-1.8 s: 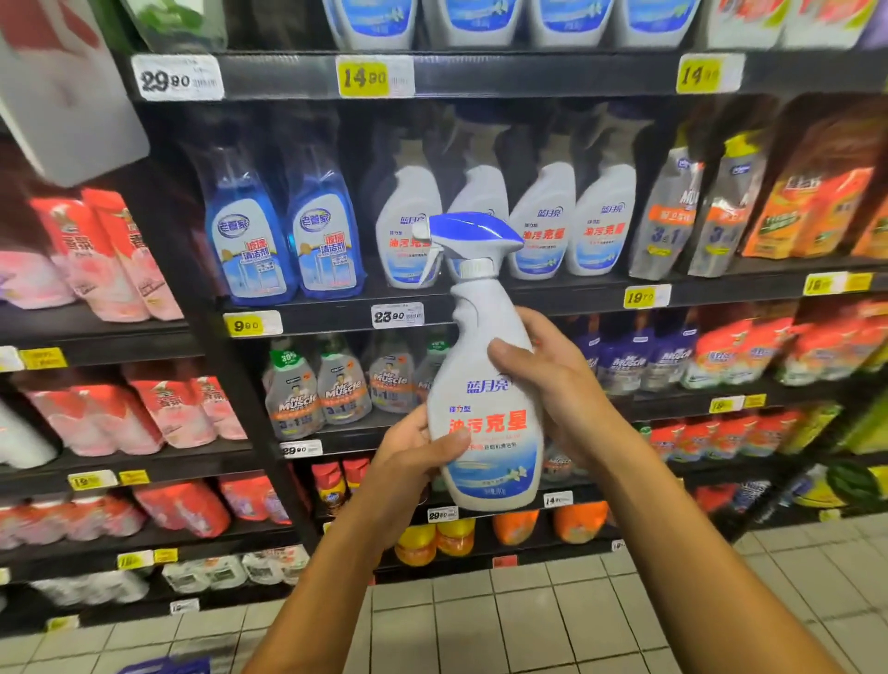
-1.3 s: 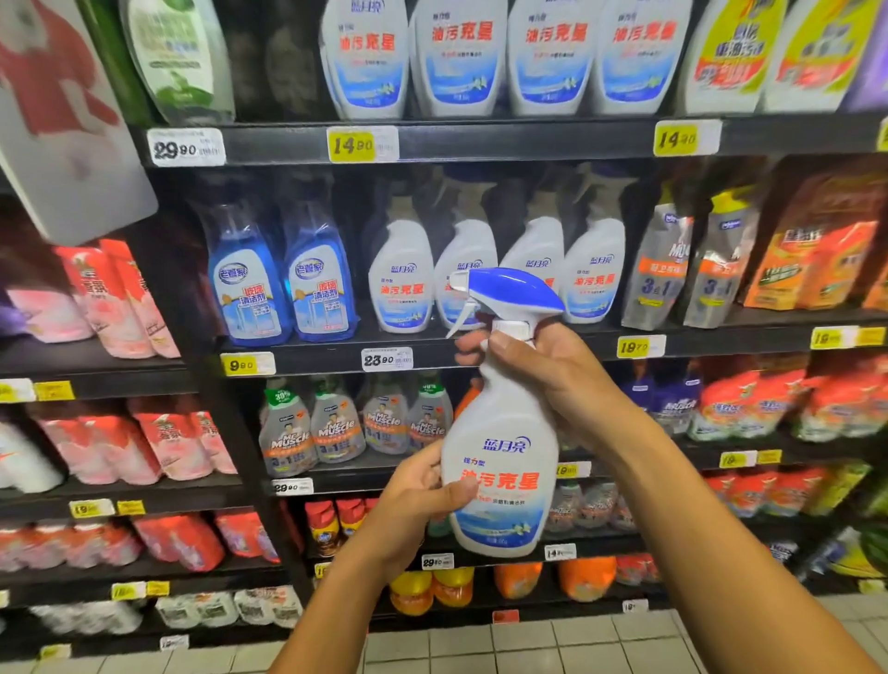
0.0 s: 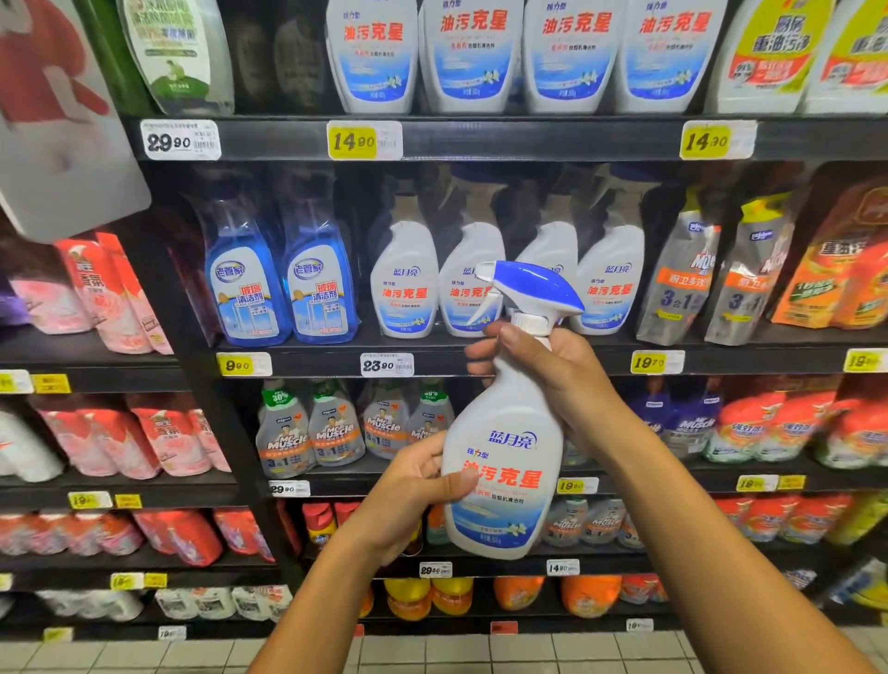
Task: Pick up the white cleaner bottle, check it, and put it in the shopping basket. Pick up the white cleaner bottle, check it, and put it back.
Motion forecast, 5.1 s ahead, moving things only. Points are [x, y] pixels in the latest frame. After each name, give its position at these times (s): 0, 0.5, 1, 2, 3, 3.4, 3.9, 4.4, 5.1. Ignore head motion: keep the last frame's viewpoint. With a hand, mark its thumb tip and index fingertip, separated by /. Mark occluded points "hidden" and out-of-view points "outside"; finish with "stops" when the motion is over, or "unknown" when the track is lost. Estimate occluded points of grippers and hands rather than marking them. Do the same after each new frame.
white spray bottle with blue trigger head: [508, 431] [412, 510] outside outside outside outside outside outside hidden
left hand: [484, 473]/[491, 437] [401, 556]/[406, 532] outside outside outside outside outside outside [657, 496]/[673, 496]
right hand: [499, 334]/[482, 337] [403, 482]/[401, 463] outside outside outside outside outside outside [761, 565]/[752, 543]

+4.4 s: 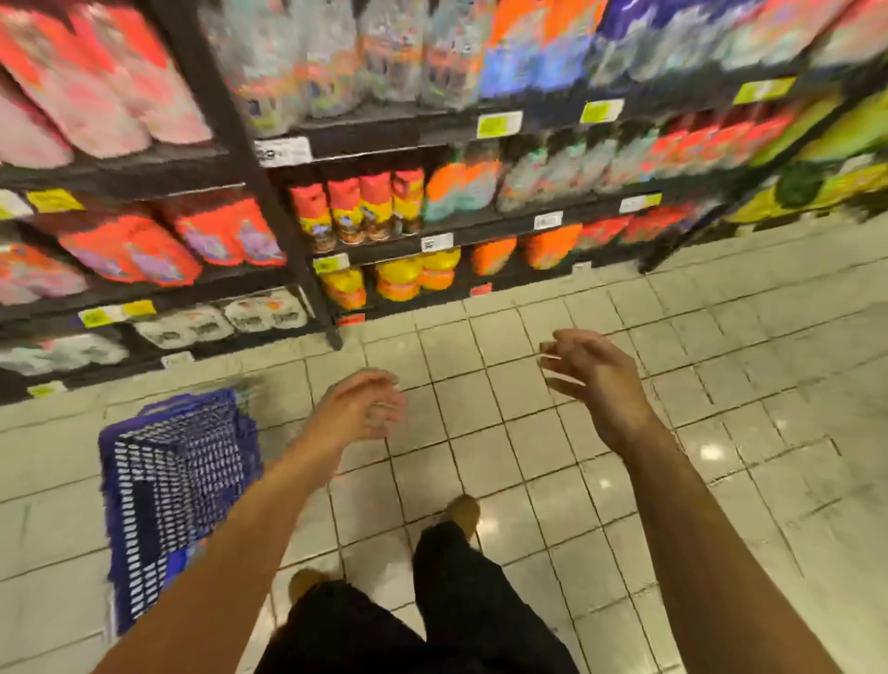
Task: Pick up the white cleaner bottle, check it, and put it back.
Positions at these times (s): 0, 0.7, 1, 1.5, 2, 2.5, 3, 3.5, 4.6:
left hand: [396, 381]/[409, 376] outside outside unknown
right hand: [575, 344]/[568, 334] outside outside unknown

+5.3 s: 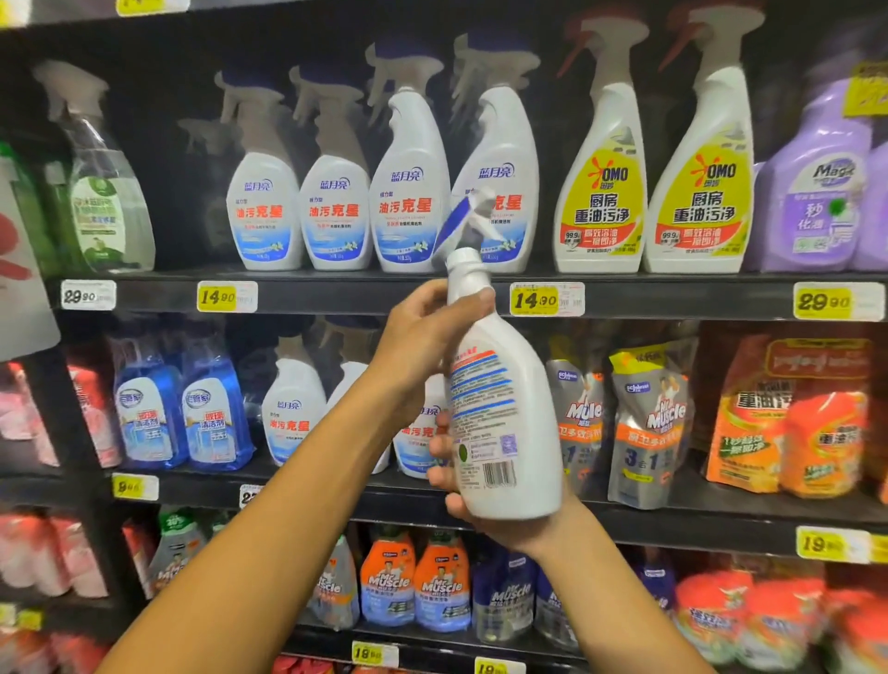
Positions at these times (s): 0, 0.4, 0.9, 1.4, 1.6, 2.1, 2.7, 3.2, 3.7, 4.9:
white spray bottle with blue trigger head: [498, 389] [491, 388] [461, 380] [457, 354] [453, 386] [450, 410] [449, 417] [437, 433] [396, 426] [409, 409]
left hand: [489, 300]/[482, 296] [494, 295]/[484, 278] [444, 312]/[472, 311] [461, 447]/[449, 401] [456, 468]/[446, 428] [448, 452]/[443, 404] [449, 497]/[446, 436] [425, 512]/[439, 453] [372, 492]/[421, 452] [381, 432]/[435, 418]
right hand: [478, 402]/[437, 426] [471, 387]/[430, 415] [485, 394]/[480, 381] [477, 374]/[486, 355] [472, 354]/[486, 317] [448, 440]/[444, 380] [445, 422]/[451, 365] [447, 359]/[448, 352] [439, 322]/[405, 334] [427, 347]/[428, 319]

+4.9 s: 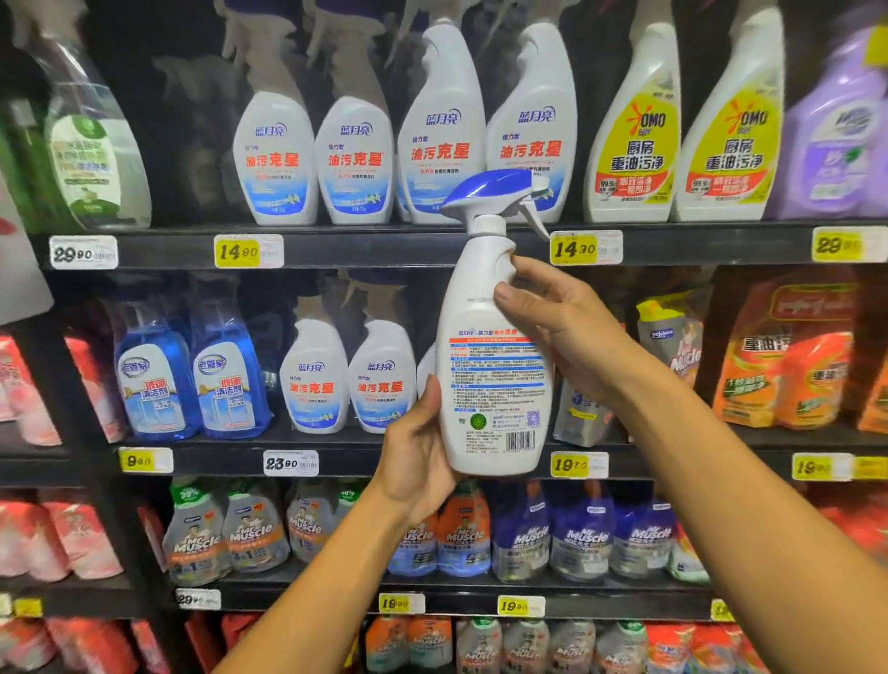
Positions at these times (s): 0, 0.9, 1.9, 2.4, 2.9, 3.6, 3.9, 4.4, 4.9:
white spray bottle with blue trigger head: [493, 347] [631, 391] [558, 409] [529, 393] [534, 372] [374, 195] [312, 130] [270, 61] outside
left hand: [445, 378]/[492, 363] [573, 409]/[616, 396] [513, 434]/[550, 430] [535, 453]/[507, 426] [525, 440]/[503, 395] [367, 270]/[345, 219] [292, 208]/[282, 127] [278, 140]/[240, 53] outside
right hand: [496, 289]/[495, 261] [623, 314]/[601, 303] [562, 350]/[544, 359] [575, 318]/[524, 330] [534, 305]/[518, 320] [400, 255]/[397, 183] [358, 190]/[333, 101] [301, 93]/[305, 24] outside

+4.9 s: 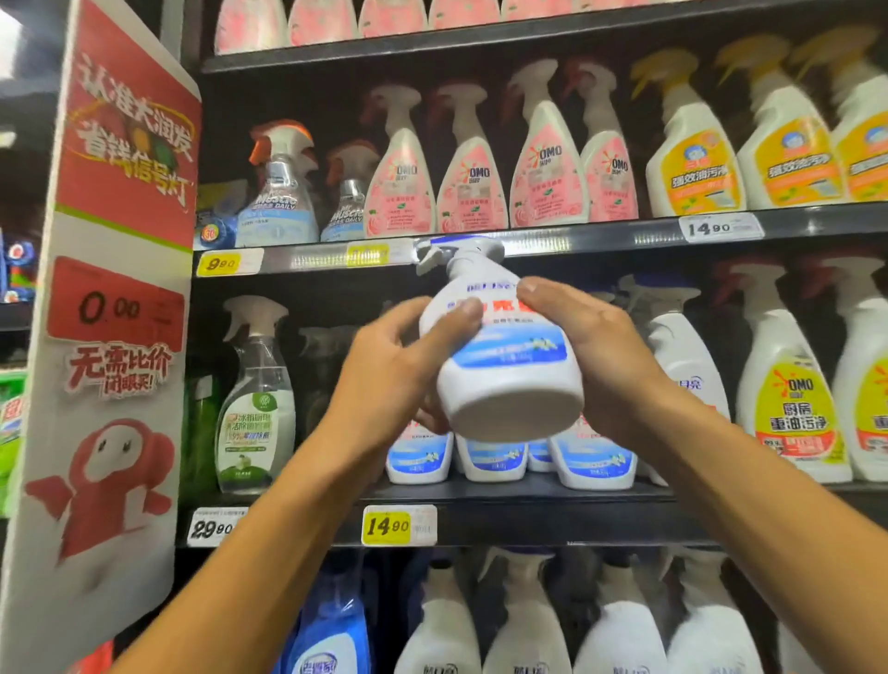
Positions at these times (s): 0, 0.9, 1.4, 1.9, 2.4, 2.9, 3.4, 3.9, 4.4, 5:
white spray bottle with blue trigger head: [499, 341] [488, 363] [492, 397] [494, 406] [496, 405] [502, 394] stops
white spray bottle with blue trigger head: [594, 447] [594, 447] [594, 447] [594, 447] [581, 398] [610, 395] [767, 432] outside outside outside
left hand: [477, 311]/[478, 320] [482, 406]/[457, 333] [484, 439]/[462, 379] [482, 431]/[465, 384] [482, 429]/[455, 378] [480, 416]/[460, 381] [636, 482]/[602, 459] outside outside outside
right hand: [515, 293]/[503, 296] [519, 371]/[525, 307] [511, 409]/[515, 353] [509, 403]/[512, 359] [577, 375]/[605, 336] [567, 393]/[599, 354] [624, 400]/[640, 353] [859, 593]/[779, 569] outside outside

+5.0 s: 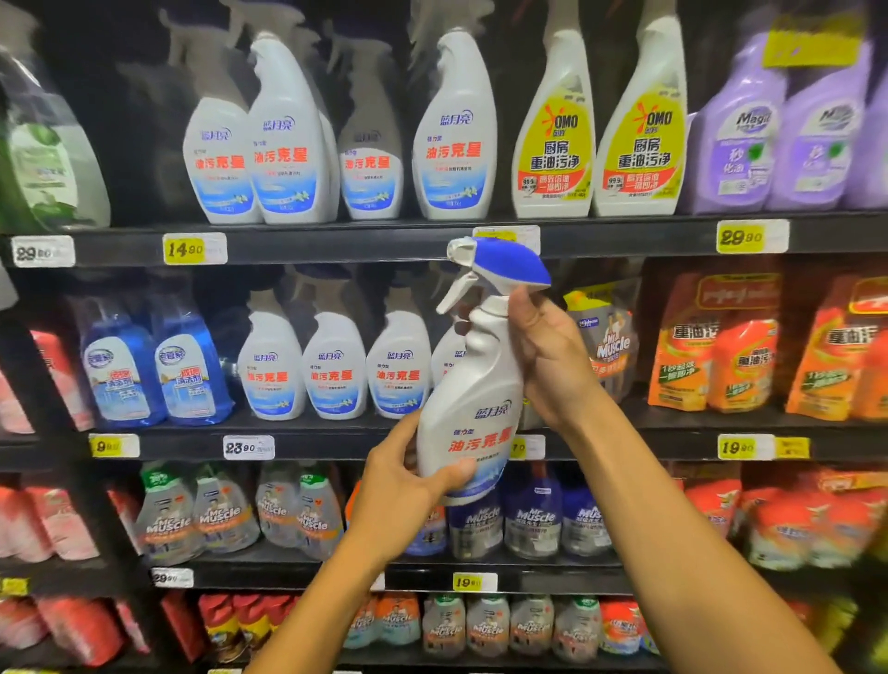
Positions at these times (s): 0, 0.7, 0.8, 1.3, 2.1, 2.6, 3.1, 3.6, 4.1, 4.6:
white spray bottle with blue trigger head: [473, 392] [428, 386] [419, 379] [403, 384] [405, 372] [407, 385] [384, 385] [377, 407] [389, 398] [392, 426]
left hand: [475, 471]/[451, 411] [426, 463]/[421, 406] [423, 460]/[415, 404] [406, 464]/[401, 408] [407, 444]/[410, 402] [442, 492]/[389, 390] [403, 489]/[389, 413] [349, 476]/[411, 431] [390, 469]/[406, 434] [366, 461]/[378, 414]
right hand: [507, 291]/[480, 288] [433, 277]/[426, 269] [425, 277]/[419, 265] [399, 286]/[413, 243] [401, 330]/[391, 324] [413, 332]/[411, 338] [395, 329]/[371, 346] [391, 360]/[381, 357] [390, 369]/[398, 344] [383, 447]/[377, 404]

